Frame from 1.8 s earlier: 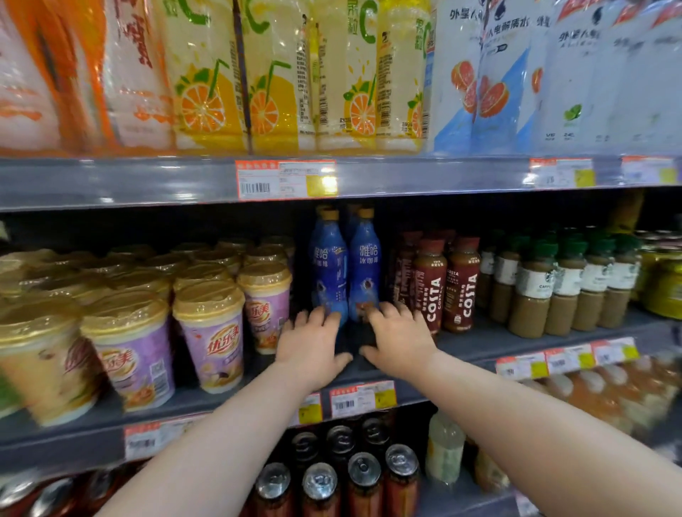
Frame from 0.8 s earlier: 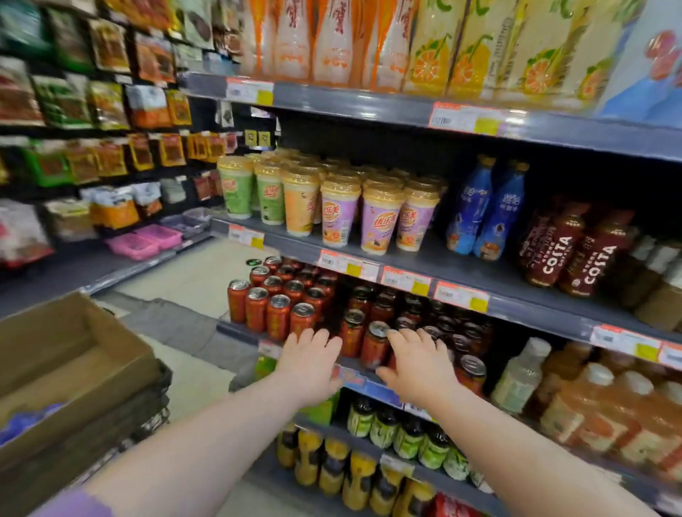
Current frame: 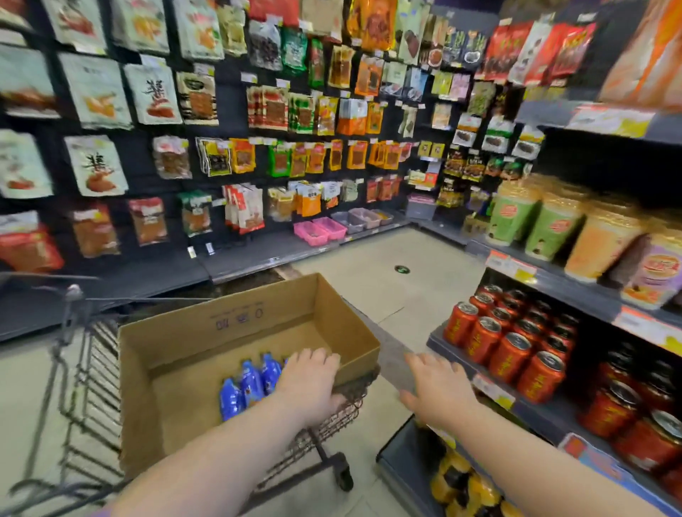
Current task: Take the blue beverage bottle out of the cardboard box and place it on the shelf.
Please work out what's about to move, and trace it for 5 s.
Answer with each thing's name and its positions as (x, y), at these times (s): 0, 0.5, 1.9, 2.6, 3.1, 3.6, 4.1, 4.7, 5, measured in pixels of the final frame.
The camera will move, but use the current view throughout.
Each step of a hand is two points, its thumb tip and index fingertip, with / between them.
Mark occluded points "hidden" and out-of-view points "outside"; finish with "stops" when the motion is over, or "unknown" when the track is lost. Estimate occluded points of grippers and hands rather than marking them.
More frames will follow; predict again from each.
blue iced coffee bottle: (231, 401) (231, 401) (230, 421) (224, 416) (214, 357) (248, 330) (381, 358) (676, 470) outside
blue iced coffee bottle: (293, 373) (293, 373) (295, 385) (294, 378) (272, 337) (298, 331) (438, 381) outside outside
left hand: (345, 392)/(336, 352) (225, 384)/(217, 354) (244, 410)/(222, 413) (239, 405)/(218, 408) (229, 352)/(210, 350) (263, 331)/(249, 324) (398, 360)/(385, 350) outside outside
right hand: (394, 384)/(402, 347) (278, 362)/(284, 331) (282, 383)/(297, 371) (281, 380)/(293, 364) (258, 339)/(272, 320) (284, 329)/(304, 310) (418, 369)/(444, 348) outside outside

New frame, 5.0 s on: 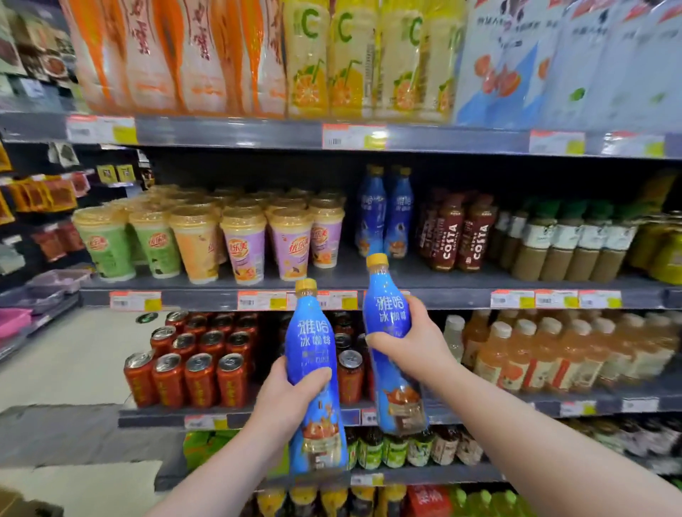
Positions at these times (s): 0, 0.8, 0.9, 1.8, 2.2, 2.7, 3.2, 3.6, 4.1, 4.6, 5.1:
blue iced coffee bottle: (313, 379) (338, 269) (341, 265) (374, 219) (377, 223) (376, 220) (375, 220) (376, 217) (373, 229) stops
blue iced coffee bottle: (392, 346) (411, 232) (412, 231) (404, 230) (403, 229) (402, 226) (400, 225) (402, 216) stops
left hand: (334, 371)/(316, 359) (353, 264)/(343, 258) (355, 261)/(344, 253) (384, 231)/(364, 210) (387, 245)/(370, 227) (384, 242)/(369, 226) (383, 242)/(369, 226) (381, 247)/(358, 222) (345, 282)/(324, 259) (206, 411)/(163, 387) outside
right hand: (366, 337)/(390, 300) (389, 222)/(418, 204) (391, 224)/(419, 204) (394, 243)/(412, 218) (394, 244)/(410, 223) (393, 242)/(410, 221) (393, 242)/(409, 221) (394, 244)/(411, 200) (344, 278)/(333, 249) (231, 373)/(209, 342) outside

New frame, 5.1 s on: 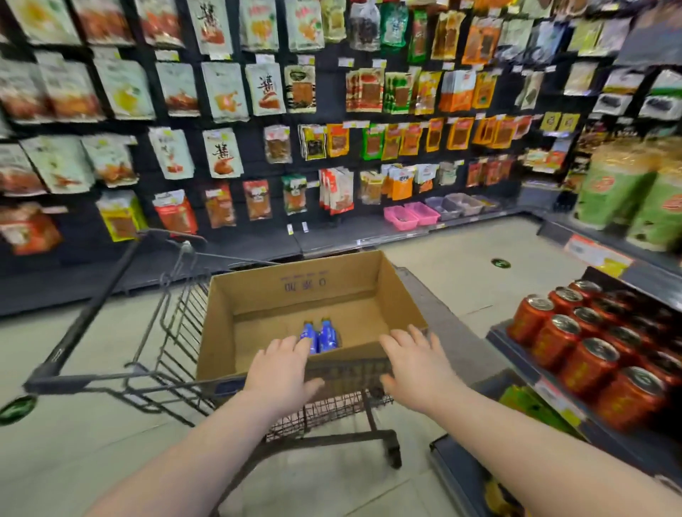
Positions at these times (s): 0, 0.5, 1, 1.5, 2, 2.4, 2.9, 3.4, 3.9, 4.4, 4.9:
blue iced coffee bottle: (308, 339) (308, 339) (308, 339) (308, 344) (306, 353) (303, 337) (303, 301) (364, 295) (558, 320) outside outside
blue iced coffee bottle: (328, 337) (328, 337) (328, 337) (327, 342) (329, 350) (335, 332) (336, 295) (405, 299) (679, 350) outside hidden
left hand: (326, 374)/(311, 333) (286, 339)/(269, 312) (305, 324)/(291, 314) (311, 350)/(296, 345) (316, 354)/(301, 352) (312, 340)/(296, 334) (314, 304)/(298, 294) (378, 302)/(359, 281) (583, 336)/(553, 295) outside outside
right hand: (381, 368)/(379, 332) (341, 320)/(340, 300) (336, 316)/(337, 310) (321, 342)/(334, 329) (319, 348)/(336, 337) (325, 331)/(339, 318) (325, 298)/(343, 281) (392, 300)/(417, 279) (641, 341)/outside unknown

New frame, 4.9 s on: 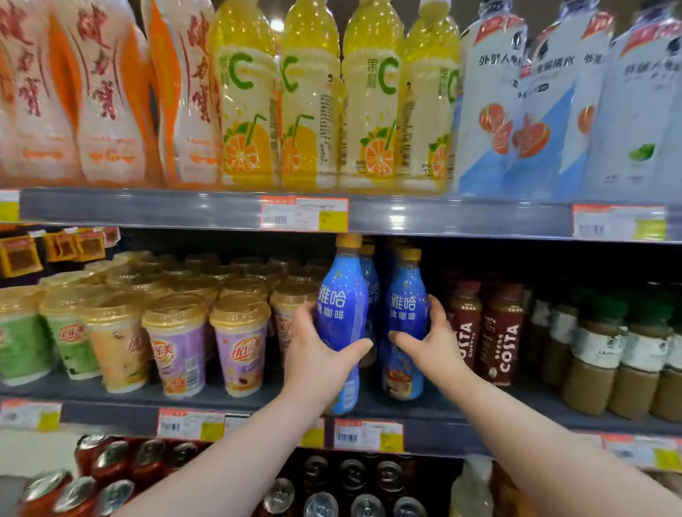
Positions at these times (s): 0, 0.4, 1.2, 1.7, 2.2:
blue iced coffee bottle: (342, 323) (360, 321) (358, 319) stops
left hand: (369, 343)/(325, 308) (385, 337)/(339, 302) (371, 362)/(347, 336) stops
right hand: (390, 335)/(414, 294) (386, 367)/(411, 332) (385, 366)/(403, 332) stops

